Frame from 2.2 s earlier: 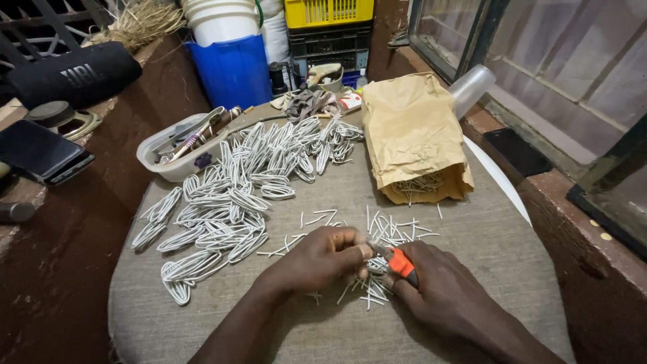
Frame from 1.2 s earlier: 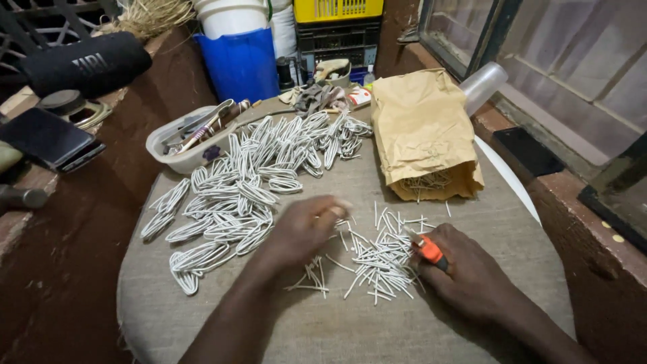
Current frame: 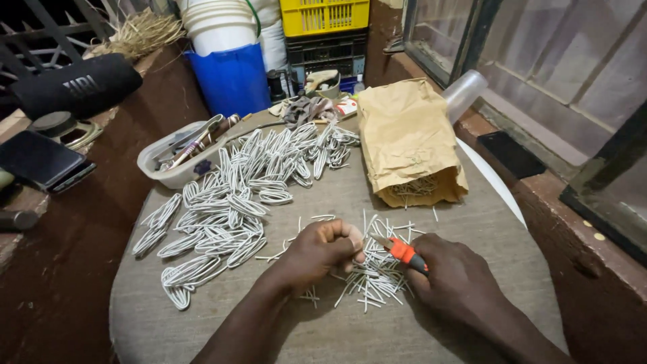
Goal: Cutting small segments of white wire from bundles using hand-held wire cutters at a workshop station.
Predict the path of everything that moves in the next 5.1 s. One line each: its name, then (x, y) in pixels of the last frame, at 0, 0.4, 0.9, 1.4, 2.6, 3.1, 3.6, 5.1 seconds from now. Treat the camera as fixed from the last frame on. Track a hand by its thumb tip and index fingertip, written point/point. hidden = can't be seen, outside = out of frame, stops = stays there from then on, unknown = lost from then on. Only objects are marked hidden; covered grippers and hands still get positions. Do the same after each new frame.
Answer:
orange-handled wire cutters: (401, 251) (393, 251) (400, 251) (400, 251) (415, 249) (408, 247) (399, 248) (408, 248)
left hand: (360, 244)/(359, 246) (358, 244)/(361, 247) (362, 240)/(362, 247) (365, 237)/(360, 246) (301, 231)/(300, 236) (345, 235)/(342, 227) (360, 237)/(353, 229) (297, 213)/(307, 229)
right hand: (412, 270)/(419, 271) (400, 270)/(402, 266) (389, 279)/(389, 240) (398, 268)/(404, 264) (408, 269)/(402, 258) (416, 271)/(406, 245) (396, 269)/(403, 263) (403, 266)/(418, 268)

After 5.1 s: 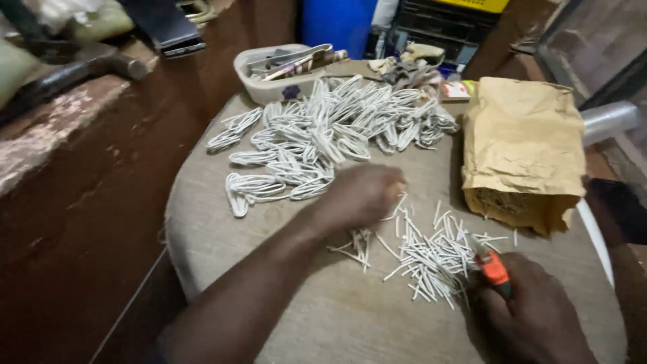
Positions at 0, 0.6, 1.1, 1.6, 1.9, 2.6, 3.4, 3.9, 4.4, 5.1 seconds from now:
orange-handled wire cutters: (491, 267) (495, 293) (480, 268) (468, 256) (469, 257) (472, 267) (480, 292) (500, 298) (506, 285) (476, 284)
short white wire piece: hidden hidden (444, 218) (449, 222) (465, 222) (455, 224) hidden hidden hidden hidden
bent white wire piece: hidden hidden hidden hidden hidden hidden hidden hidden (410, 203) (441, 233)
left hand: (399, 182)/(404, 202) (373, 206)/(371, 206) (425, 221)/(427, 225) (438, 231)/(436, 231) (443, 234)/(442, 232) (448, 244)/(435, 247) (365, 217)/(368, 225) (357, 217)/(348, 216) (410, 193)/(420, 194) (459, 244)/(463, 239)
right hand: (479, 283)/(493, 292) (488, 314)/(481, 267) (468, 286)/(467, 276) (462, 278)/(461, 255) (456, 271)/(459, 264) (457, 268)/(463, 278) (470, 312)/(460, 293) (492, 322)/(481, 279) (486, 296)/(482, 275) (469, 299)/(463, 278)

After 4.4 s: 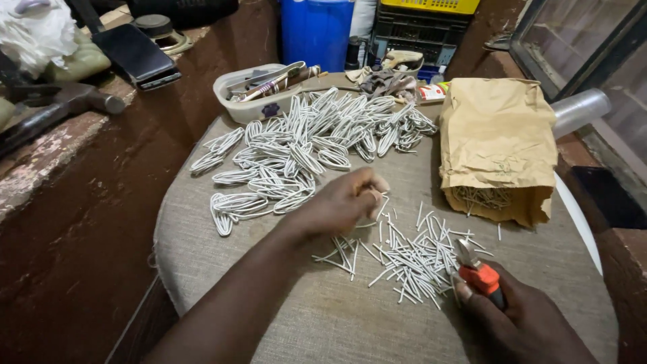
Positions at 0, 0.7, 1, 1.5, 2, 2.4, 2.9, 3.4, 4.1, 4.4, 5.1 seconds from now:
orange-handled wire cutters: (480, 277) (452, 279) (451, 275) (469, 269) (487, 272) (477, 286) (472, 283) (458, 266) (467, 273) (475, 280) (465, 277)
bent white wire piece: (382, 205) (414, 232) (426, 238) (461, 233) (499, 230) (475, 241) hidden hidden hidden hidden hidden
short white wire piece: hidden hidden hidden hidden hidden hidden (394, 209) (423, 225) (440, 241) (453, 253) hidden
left hand: (378, 196)/(388, 197) (428, 241)/(433, 236) (429, 231)/(440, 233) (439, 248)/(422, 267) (424, 259)/(404, 261) (333, 228)/(332, 222) (380, 214)/(384, 221) (423, 235)/(415, 225) (434, 249)/(430, 235) (448, 262)/(429, 282) (383, 197)/(390, 203)
right hand: (460, 290)/(458, 270) (446, 295)/(441, 274) (438, 288)/(445, 283) (442, 275)/(457, 276) (457, 274)/(464, 295) (457, 296)/(451, 292) (460, 299)/(453, 266) (451, 280)/(445, 259) (441, 284)/(439, 271) (444, 281)/(457, 283) (447, 286)/(450, 271)

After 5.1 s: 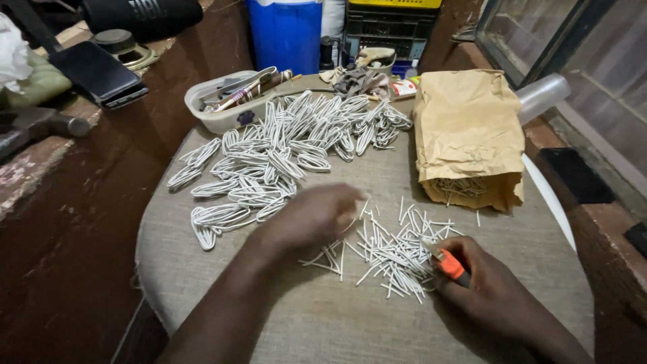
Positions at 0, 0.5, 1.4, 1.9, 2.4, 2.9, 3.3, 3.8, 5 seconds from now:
orange-handled wire cutters: (449, 264) (459, 261) (460, 253) (434, 251) (436, 251) (435, 247) (449, 251) (446, 264) (432, 253)
short white wire piece: hidden hidden (400, 204) (413, 226) (407, 225) (427, 218) (442, 213) hidden hidden
left hand: (361, 195)/(370, 199) (293, 223)/(311, 236) (386, 217)/(388, 225) (405, 236)/(407, 240) (387, 226)/(407, 235) (400, 235)/(399, 247) (360, 217)/(375, 204) (322, 228)/(319, 234) (403, 234)/(394, 251)
right hand: (432, 275)/(434, 260) (441, 265)/(478, 281) (451, 271)/(482, 300) (430, 278)/(443, 284) (422, 282)/(425, 255) (438, 272)/(434, 257) (441, 274)/(437, 254) (453, 293)/(441, 272) (419, 273)/(422, 266)

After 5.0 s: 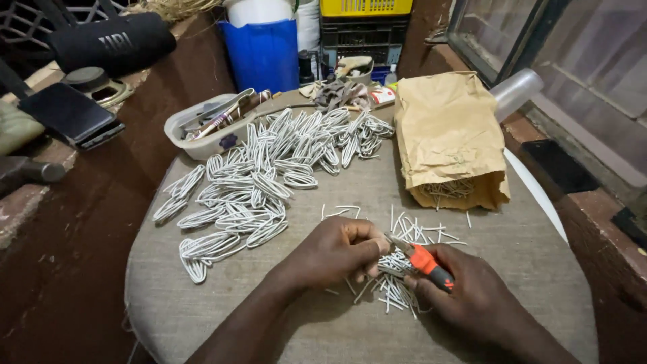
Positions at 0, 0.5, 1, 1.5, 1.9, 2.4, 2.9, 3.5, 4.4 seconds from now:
orange-handled wire cutters: (422, 259) (433, 251) (437, 267) (420, 265) (418, 261) (419, 255) (436, 253) (438, 270) (422, 259)
left hand: (389, 245)/(382, 264) (380, 255)/(381, 272) (303, 274)/(298, 286) (378, 253)/(376, 264) (389, 248)/(383, 255) (389, 240)/(382, 261) (386, 256)/(388, 260) (328, 266)/(323, 292) (392, 244)/(385, 237)
right hand: (411, 281)/(414, 273) (431, 267)/(432, 250) (438, 291)/(439, 269) (420, 296)/(426, 265) (416, 287)/(412, 261) (402, 276)/(422, 276) (417, 269)/(423, 277) (442, 299)/(435, 268) (412, 277)/(415, 259)

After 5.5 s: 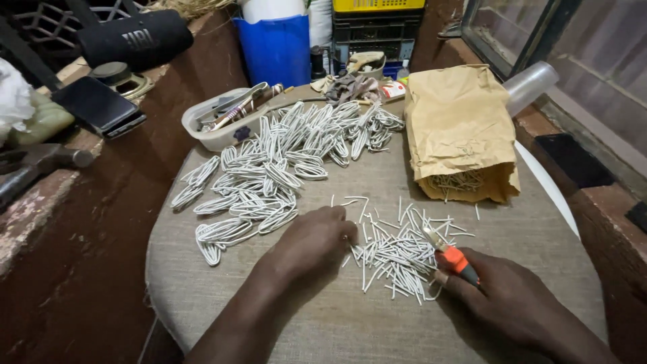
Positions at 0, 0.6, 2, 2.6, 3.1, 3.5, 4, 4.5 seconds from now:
orange-handled wire cutters: (453, 259) (440, 253) (428, 251) (428, 256) (442, 267) (447, 266) (436, 272) (494, 246)
left hand: (350, 230)/(354, 255) (366, 246)/(363, 225) (398, 236)/(400, 254) (370, 230)/(382, 242) (346, 235)/(341, 243) (349, 229)/(340, 245) (359, 206)/(367, 212) (363, 199)/(365, 193)
right hand: (439, 275)/(443, 269) (446, 269)/(447, 237) (413, 267)/(425, 262) (413, 275)/(418, 276) (437, 281)/(426, 249) (445, 288)/(432, 249) (436, 289)/(435, 259) (475, 257)/(469, 248)

